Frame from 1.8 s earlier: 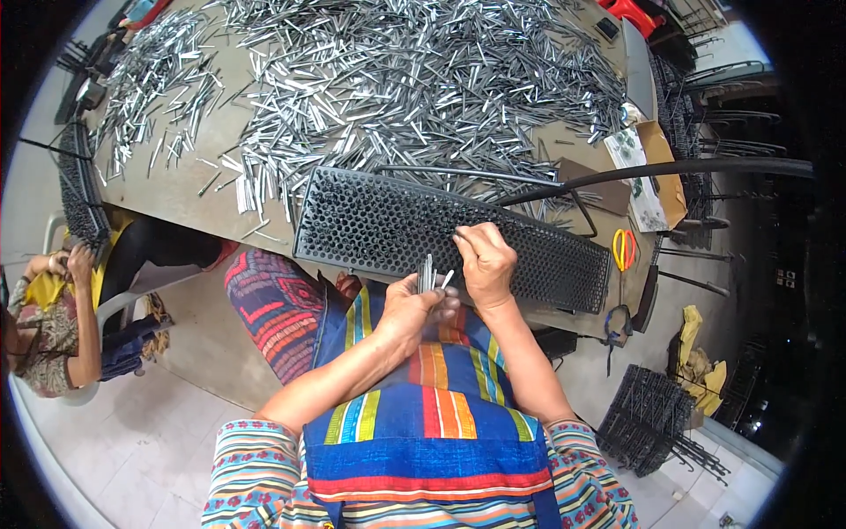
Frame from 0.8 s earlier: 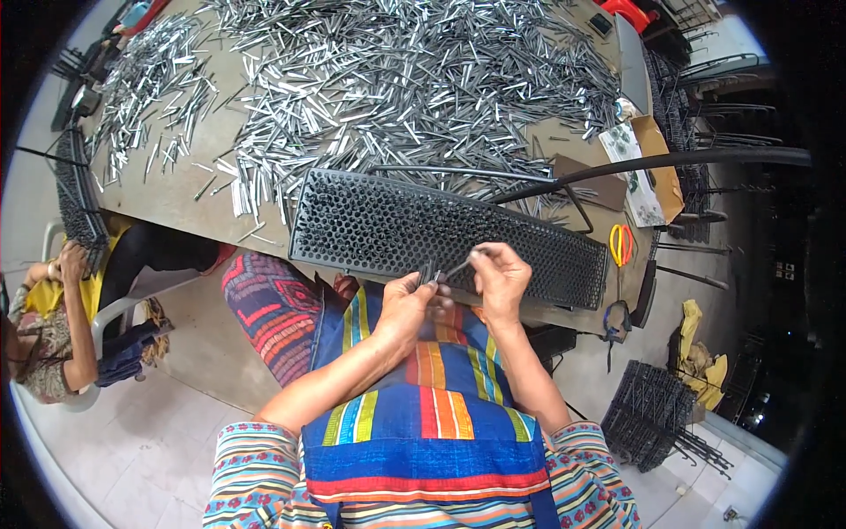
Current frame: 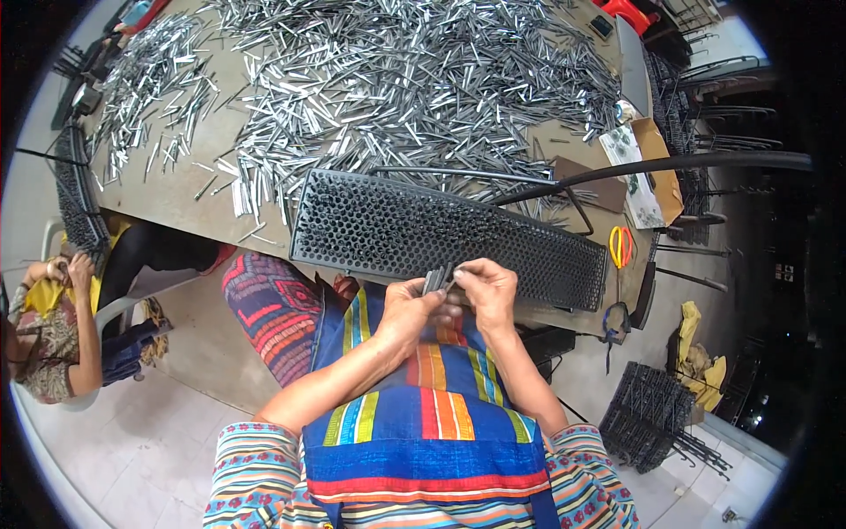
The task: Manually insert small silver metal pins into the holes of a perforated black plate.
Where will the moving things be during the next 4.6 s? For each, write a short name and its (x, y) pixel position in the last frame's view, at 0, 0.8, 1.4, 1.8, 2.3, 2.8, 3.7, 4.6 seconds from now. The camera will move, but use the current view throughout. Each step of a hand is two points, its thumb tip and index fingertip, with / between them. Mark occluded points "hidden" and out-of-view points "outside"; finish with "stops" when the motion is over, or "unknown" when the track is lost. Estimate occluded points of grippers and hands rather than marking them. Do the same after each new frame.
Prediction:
small bundle of silver pins: (435, 280) (430, 276) (432, 280) (433, 283) (429, 283) (409, 279) (411, 279) (405, 275)
left hand: (443, 290)/(450, 286) (437, 284)/(446, 282) (438, 291)/(447, 290) (436, 296)/(442, 286) (440, 292)/(445, 286) (420, 285)/(425, 283) (415, 290)/(422, 283) (412, 283)/(421, 282)
right hand: (454, 276)/(453, 272) (461, 270)/(459, 265) (487, 254)/(486, 250) (481, 245)/(482, 241) (446, 283)/(446, 277) (448, 258)/(447, 257) (429, 239)/(428, 233) (443, 243)/(445, 240)

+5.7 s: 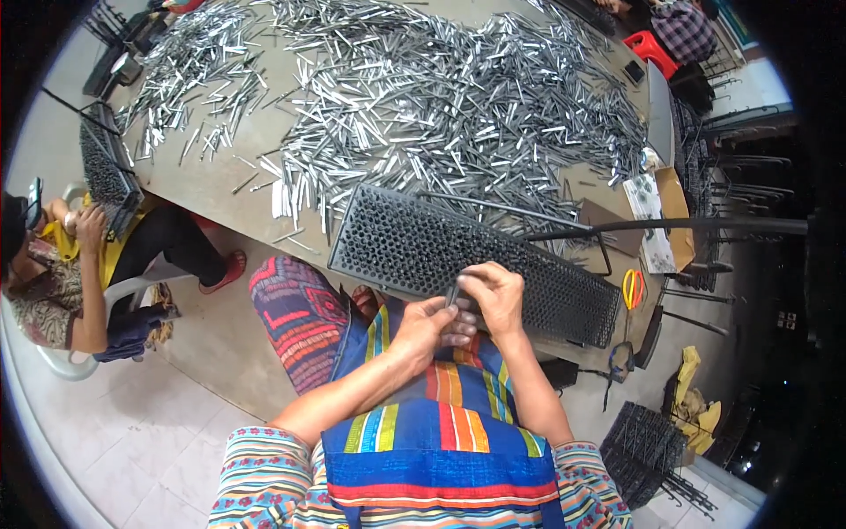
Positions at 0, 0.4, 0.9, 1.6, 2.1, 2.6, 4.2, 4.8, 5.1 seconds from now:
large bundle of silver pins: hidden hidden hidden hidden hidden hidden hidden (526, 94) (476, 73)
left hand: (455, 307)/(465, 306) (466, 314)/(474, 323) (465, 325)/(468, 326) (468, 327)/(473, 322) (484, 179)/(485, 142) (502, 148)/(495, 112) (541, 123)/(537, 102) (521, 107)/(513, 99) (498, 79)/(489, 75)
right hand: (468, 280)/(468, 275) (464, 303)/(465, 301) (501, 272)/(504, 269) (492, 281)/(493, 276) (487, 300)/(491, 297) (482, 306)/(487, 299) (482, 310)/(485, 303) (481, 306)/(484, 300) (531, 312)/(533, 308)

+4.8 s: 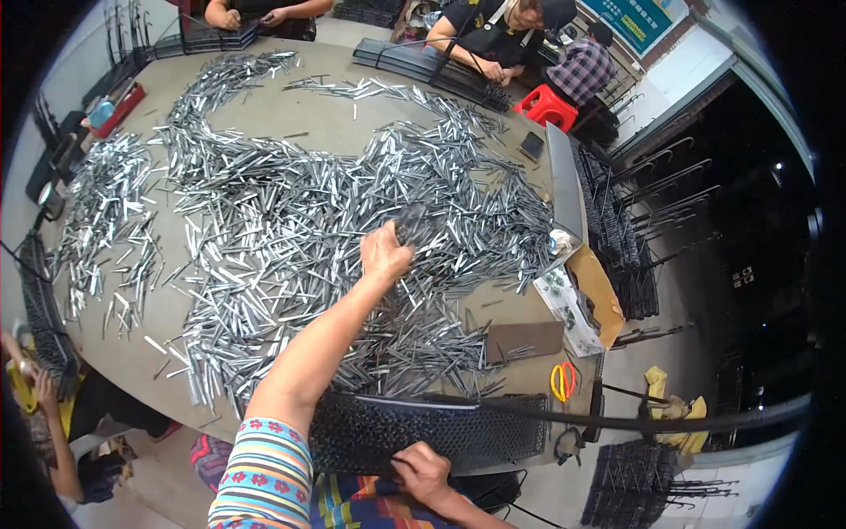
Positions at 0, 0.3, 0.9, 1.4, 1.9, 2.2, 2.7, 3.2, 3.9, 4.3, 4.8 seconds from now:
large bundle of silver pins: (410, 227) (349, 226) (444, 267) (425, 295) (403, 337) (387, 317) (439, 275) (418, 299) (402, 523) (409, 525) (400, 504)
left hand: (407, 245)/(397, 236) (373, 230)/(364, 224) (483, 287)/(462, 262) (433, 279)/(431, 269) (418, 359)/(425, 343) (401, 303)/(401, 297) (478, 291)/(464, 276) (425, 280)/(427, 278) (413, 528)/(423, 508) outside/(420, 527) (412, 524)/(413, 511)
right hand: (397, 461)/(399, 456) (446, 460)/(447, 457) (479, 249)/(444, 248) (444, 255)/(425, 267) (437, 274)/(428, 270) (452, 261)/(440, 269) (468, 257)/(441, 260) (479, 258)/(458, 266) (408, 514)/(382, 490) (438, 513)/(394, 499) (427, 480)/(407, 471)

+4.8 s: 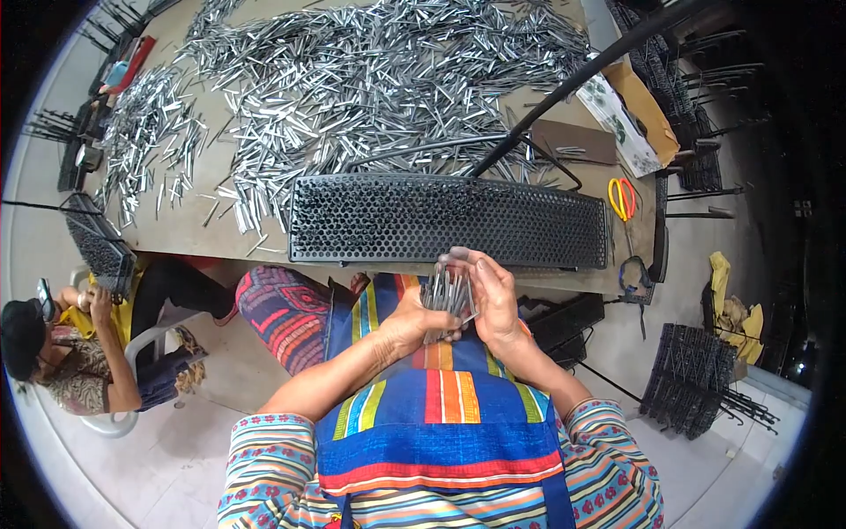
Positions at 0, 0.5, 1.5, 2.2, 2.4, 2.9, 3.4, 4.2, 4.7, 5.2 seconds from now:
large bundle of silver pins: (447, 298) (444, 294) (417, 304) (411, 278) (419, 262) stops
left hand: (460, 324)/(463, 309) (456, 326)/(457, 310) (436, 330)/(435, 315) (432, 302)/(430, 289) (439, 283)/(436, 274) (437, 274)/(434, 264) (441, 279)/(440, 270) (442, 275)/(441, 267) (445, 280)/(441, 269) (430, 273)/(429, 265)
right hand: (475, 262)/(454, 255) (457, 283)/(453, 280) (463, 301)/(462, 299) (468, 252)/(467, 249) (462, 219)/(465, 216) (451, 237)/(449, 228) (447, 264)/(447, 262) (459, 248)/(458, 249) (450, 264)/(450, 262) (463, 259)/(465, 257)

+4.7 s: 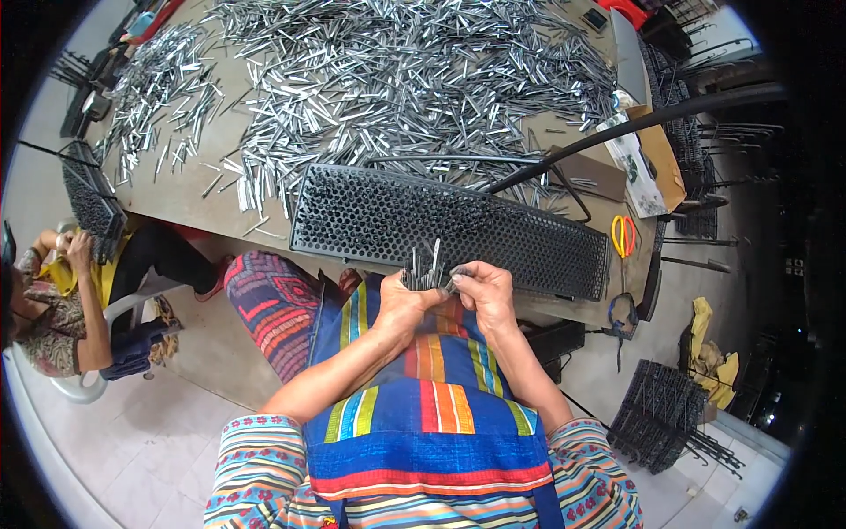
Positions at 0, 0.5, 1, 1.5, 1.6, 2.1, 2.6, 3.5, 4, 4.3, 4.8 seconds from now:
large bundle of silver pins: (424, 274) (419, 268) (419, 272) (417, 273) (417, 274) (417, 281) (437, 296) (437, 265) stops
left hand: (447, 291)/(444, 281) (432, 283)/(432, 274) (436, 292)/(436, 279) (433, 293)/(434, 278) (434, 292)/(433, 278) (425, 298)/(424, 287) (424, 304)/(432, 289) (456, 284)/(454, 275) stops
right hand: (453, 277)/(453, 275) (467, 273)/(469, 272) (484, 232)/(487, 227) (473, 236)/(474, 230) (472, 236)/(472, 230) (453, 253)/(447, 253) (442, 267)/(440, 252) (494, 223)/(497, 218) (488, 241)/(488, 231) (470, 266)/(470, 257) (493, 231)/(497, 226)

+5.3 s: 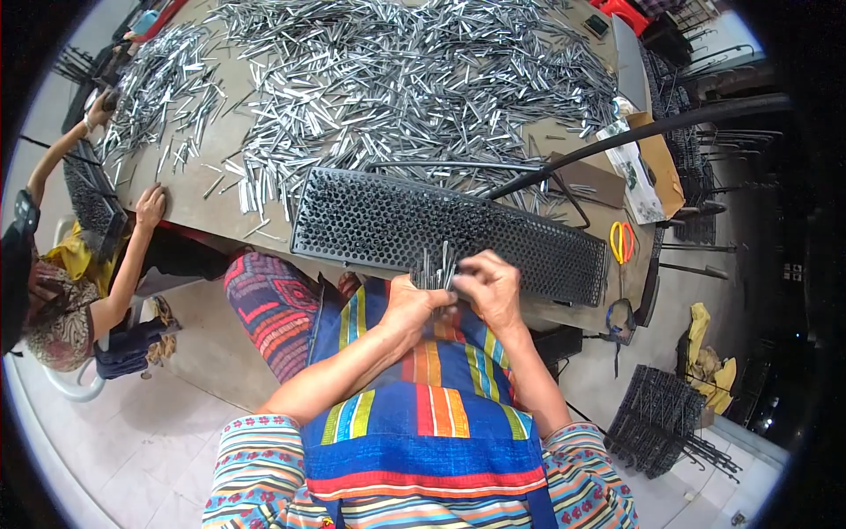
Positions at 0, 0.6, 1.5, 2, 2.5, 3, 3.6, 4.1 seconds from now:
large bundle of silver pins: (434, 272) (425, 285) (409, 285) (399, 284) (401, 278) (401, 281) (385, 289) (382, 288)
left hand: (453, 293)/(452, 284) (439, 310)/(443, 299) (428, 300)/(431, 298) (415, 299)/(414, 293) (420, 295)/(419, 289) (418, 299)/(418, 296) (404, 303)/(403, 302) (402, 301)/(400, 303)
right hand: (463, 276)/(465, 266) (449, 276)/(447, 268) (436, 288)/(437, 287) (455, 259)/(456, 258) (437, 234)/(437, 228) (431, 233)/(431, 231) (425, 241)/(425, 231) (420, 229)/(418, 225)

